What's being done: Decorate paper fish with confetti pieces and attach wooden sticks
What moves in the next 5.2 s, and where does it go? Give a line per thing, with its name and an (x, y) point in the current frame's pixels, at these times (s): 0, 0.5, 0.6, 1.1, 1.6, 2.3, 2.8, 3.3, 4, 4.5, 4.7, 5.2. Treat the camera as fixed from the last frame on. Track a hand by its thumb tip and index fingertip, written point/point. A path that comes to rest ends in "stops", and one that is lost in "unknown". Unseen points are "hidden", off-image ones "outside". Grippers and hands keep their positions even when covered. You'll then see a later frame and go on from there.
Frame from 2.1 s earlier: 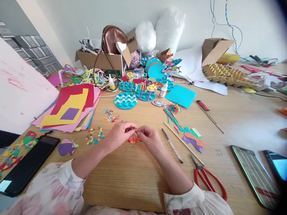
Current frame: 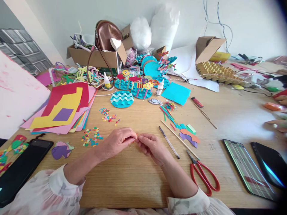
orange paper fish with confetti scales: (137, 137) (138, 138) (136, 137) (137, 137) (135, 138) (131, 137) stops
left hand: (134, 138)/(137, 141) (137, 141)/(141, 141) (134, 137)/(138, 136) (134, 138)/(135, 142) (131, 138)/(134, 142) (123, 145)/(128, 143) (123, 147)/(128, 145) (123, 147)/(127, 144) (121, 146)/(128, 142) stops
right hand: (138, 136)/(137, 143) (140, 142)/(140, 144) (139, 139)/(140, 142) (138, 139)/(137, 142) (139, 141)/(136, 144) (136, 140)/(134, 145) (135, 140)/(134, 144) (135, 139)/(134, 141) (136, 143)/(127, 140) (136, 141)/(129, 141) stops

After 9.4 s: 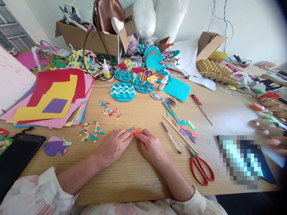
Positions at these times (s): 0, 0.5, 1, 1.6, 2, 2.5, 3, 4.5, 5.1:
left hand: (127, 142)/(133, 137) (127, 143)/(134, 137) (127, 143)/(134, 138) (127, 142)/(133, 138) (127, 143)/(133, 138) (127, 143)/(134, 137) (127, 142)/(134, 138) (127, 142)/(134, 138) (122, 138)/(132, 136)

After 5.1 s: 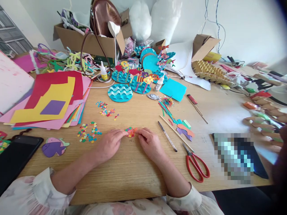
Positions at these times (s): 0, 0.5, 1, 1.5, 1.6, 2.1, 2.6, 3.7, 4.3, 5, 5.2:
left hand: (119, 137)/(130, 135) (100, 115)/(100, 115) (99, 111)/(103, 112) (100, 108)/(104, 109) (102, 110)/(106, 111) (103, 111)/(105, 112) (101, 109)/(104, 112) (101, 110)/(101, 112) (102, 108)/(102, 108) (125, 121)/(123, 121) (126, 122)/(125, 122)
right hand: (140, 135)/(133, 134) (149, 133)/(145, 130) (145, 128)/(141, 127) (146, 128)/(141, 127) (145, 129)/(141, 127) (146, 128)/(141, 127) (146, 128)/(142, 127) (146, 128)/(142, 127) (145, 129)/(140, 127) (132, 121)/(129, 122) (131, 122)/(128, 124)

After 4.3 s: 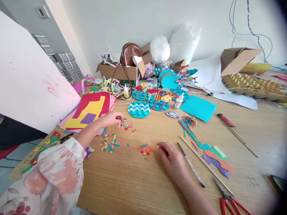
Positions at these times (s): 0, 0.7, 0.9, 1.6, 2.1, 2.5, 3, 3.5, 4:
small teal confetti piece: hidden (139, 136) (142, 138) (145, 143) (145, 145) (145, 146) stops
left hand: (122, 122)/(122, 122) (140, 136)/(138, 136) (141, 138)/(141, 138) (144, 142)/(144, 143) (144, 144)/(144, 144) (140, 143)/(141, 142) (136, 151)/(141, 153) (137, 152)/(142, 152) (137, 153)/(143, 152)
right hand: (161, 148)/(156, 146) (147, 138)/(144, 138) (146, 139)/(143, 140) (150, 143)/(147, 145) (150, 146)/(147, 147) (149, 148)/(146, 150) (147, 150)/(145, 153) stops

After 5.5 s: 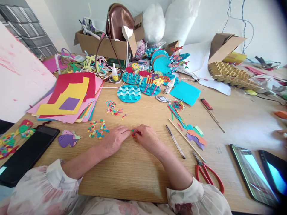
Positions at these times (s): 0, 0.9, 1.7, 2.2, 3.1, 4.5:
left hand: (126, 134)/(132, 135) (126, 135)/(132, 135) (113, 114)/(118, 112) (109, 109)/(111, 111) (108, 109)/(108, 111) (138, 122)/(139, 123)
right hand: (138, 134)/(133, 135) (139, 132)/(134, 133) (163, 127)/(160, 126) (149, 131)/(144, 131) (151, 129)/(146, 131) (139, 124)/(138, 127)

